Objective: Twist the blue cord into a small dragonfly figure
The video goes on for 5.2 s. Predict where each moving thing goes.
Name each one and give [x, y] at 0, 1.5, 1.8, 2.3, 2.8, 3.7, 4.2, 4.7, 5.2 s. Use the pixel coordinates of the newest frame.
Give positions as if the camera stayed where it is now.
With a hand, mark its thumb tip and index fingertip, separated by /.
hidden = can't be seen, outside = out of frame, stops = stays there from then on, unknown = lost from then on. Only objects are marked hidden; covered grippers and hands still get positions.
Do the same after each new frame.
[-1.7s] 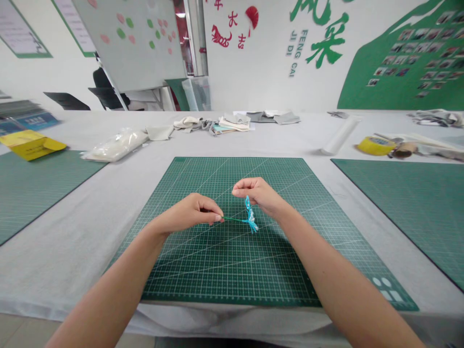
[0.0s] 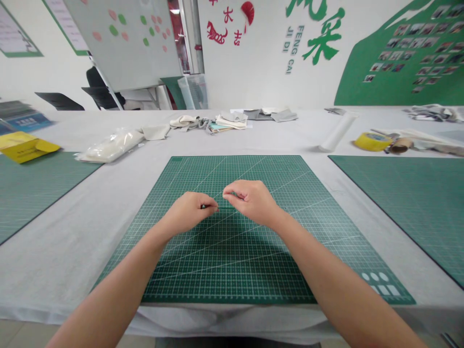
blue cord dragonfly figure with green stem: hidden [226, 176] [234, 185] [247, 220] [251, 215] [227, 173] [230, 182] [243, 215] [250, 220]
left hand: [216, 209]/[219, 214] [208, 191]/[210, 195] [212, 198]/[215, 203] [219, 218]/[222, 224] [221, 218]/[222, 223] [209, 189]/[210, 194] [209, 193]/[211, 197] [217, 212]/[220, 217] [221, 220]/[222, 226]
right hand: [226, 196]/[223, 201] [219, 213]/[218, 218] [217, 212]/[217, 216] [227, 196]/[228, 200] [229, 194]/[232, 196] [221, 211]/[221, 216] [219, 212]/[219, 218] [226, 197]/[225, 201] [228, 196]/[231, 197]

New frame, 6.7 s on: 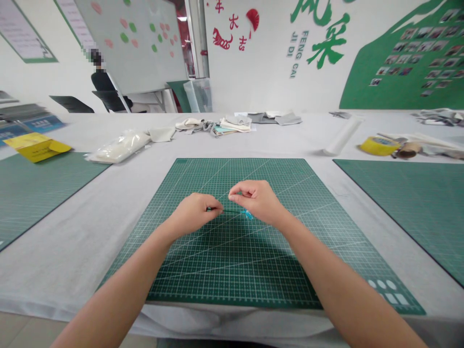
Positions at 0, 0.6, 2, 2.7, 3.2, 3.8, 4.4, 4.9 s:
blue cord dragonfly figure with green stem: [247, 214] [255, 218] [251, 223] [240, 181] [232, 174] stops
left hand: [219, 210]/[223, 216] [226, 218]/[227, 224] [223, 217]/[226, 224] [220, 197]/[222, 201] [217, 192]/[220, 189] stops
right hand: [231, 197]/[231, 201] [233, 196]/[236, 197] [234, 196]/[235, 200] [231, 204]/[233, 206] [229, 207]/[230, 209] [229, 208]/[229, 210] stops

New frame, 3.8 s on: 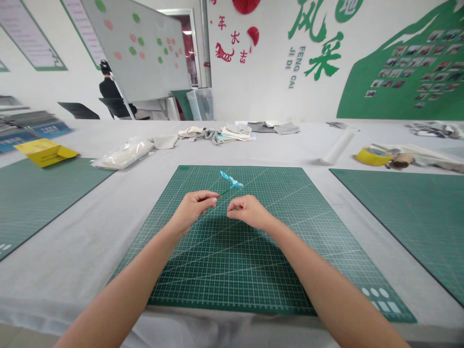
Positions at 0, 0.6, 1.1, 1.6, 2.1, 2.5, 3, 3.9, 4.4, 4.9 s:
blue cord dragonfly figure with green stem: [233, 184] [231, 181] [233, 183] [234, 184] [234, 184] [235, 185] [235, 188] [246, 219] [237, 183] [230, 181]
left hand: [218, 200]/[220, 197] [216, 198]/[219, 194] [216, 198]/[220, 195] [217, 199]/[220, 196] [217, 200]/[221, 197] [217, 200]/[221, 197] [216, 201]/[221, 199] [222, 214]/[228, 218] [218, 201]/[221, 201] [212, 195]/[214, 195]
right hand: [229, 215]/[229, 217] [227, 214]/[228, 218] [227, 215]/[227, 220] [227, 216]/[227, 222] [227, 217]/[226, 222] [225, 218]/[225, 224] [223, 216]/[220, 221] [235, 198]/[235, 201] [232, 201]/[236, 203] [224, 212]/[225, 216]

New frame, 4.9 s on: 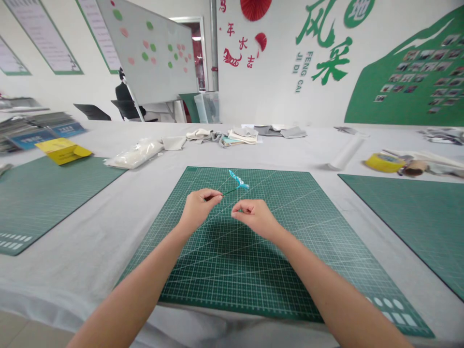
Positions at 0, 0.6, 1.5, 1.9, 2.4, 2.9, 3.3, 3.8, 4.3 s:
blue cord dragonfly figure with green stem: [239, 184] [234, 204] [261, 223] [247, 187] [240, 185] [248, 196] [259, 223] [262, 212] [241, 182]
left hand: [221, 197]/[223, 197] [227, 205]/[229, 206] [236, 214]/[238, 217] [226, 200]/[229, 201] [220, 197]/[223, 198] [227, 207]/[230, 211] [233, 216]/[236, 221] [234, 213]/[240, 216] [220, 197]/[224, 197]
right hand: [233, 214]/[234, 218] [240, 205]/[236, 209] [249, 199]/[250, 200] [241, 206]/[243, 207] [234, 215]/[233, 221] [236, 212]/[233, 216] [246, 198]/[245, 201] [245, 201]/[247, 203] [234, 215]/[235, 218]

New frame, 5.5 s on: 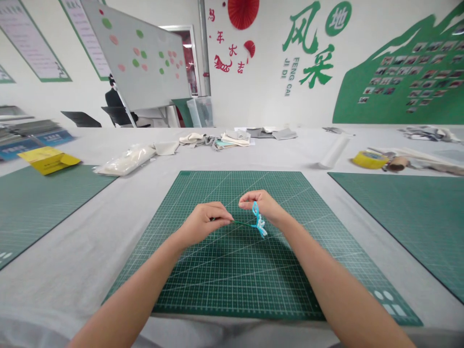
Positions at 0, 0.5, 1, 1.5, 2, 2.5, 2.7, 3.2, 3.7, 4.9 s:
blue cord dragonfly figure with green stem: [258, 222] [235, 183] [237, 195] [247, 221] [256, 230] [236, 185] [234, 185] [236, 193] [238, 207] [233, 187]
left hand: [230, 220]/[235, 223] [218, 202]/[219, 201] [215, 206]/[220, 207] [223, 215]/[226, 220] [227, 221]/[233, 225] [216, 200]/[218, 200] [214, 200]/[217, 199] [214, 203]/[219, 204] [219, 210]/[222, 213] [214, 202]/[216, 203]
right hand: [239, 205]/[241, 207] [229, 216]/[231, 218] [225, 220]/[226, 224] [236, 203]/[235, 206] [240, 203]/[242, 204] [230, 213]/[233, 215] [227, 218]/[229, 220] [226, 220]/[226, 224] [232, 209]/[229, 214] [226, 219]/[225, 226]

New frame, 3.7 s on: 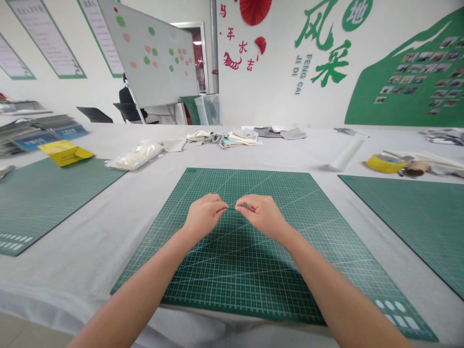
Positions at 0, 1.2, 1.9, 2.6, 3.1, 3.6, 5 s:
blue cord dragonfly figure with green stem: [244, 206] [240, 186] [252, 218] [262, 222] [241, 185] [243, 206] [243, 184]
left hand: [225, 208]/[228, 211] [220, 200]/[223, 201] [227, 211]/[230, 215] [234, 216]/[238, 220] [221, 198]/[223, 200] [222, 205]/[226, 206] [224, 201]/[228, 198]
right hand: [238, 208]/[236, 212] [232, 217]/[231, 225] [243, 200]/[240, 203] [244, 202]/[247, 205] [231, 216]/[231, 219] [236, 207]/[234, 211] [238, 209]/[242, 210]

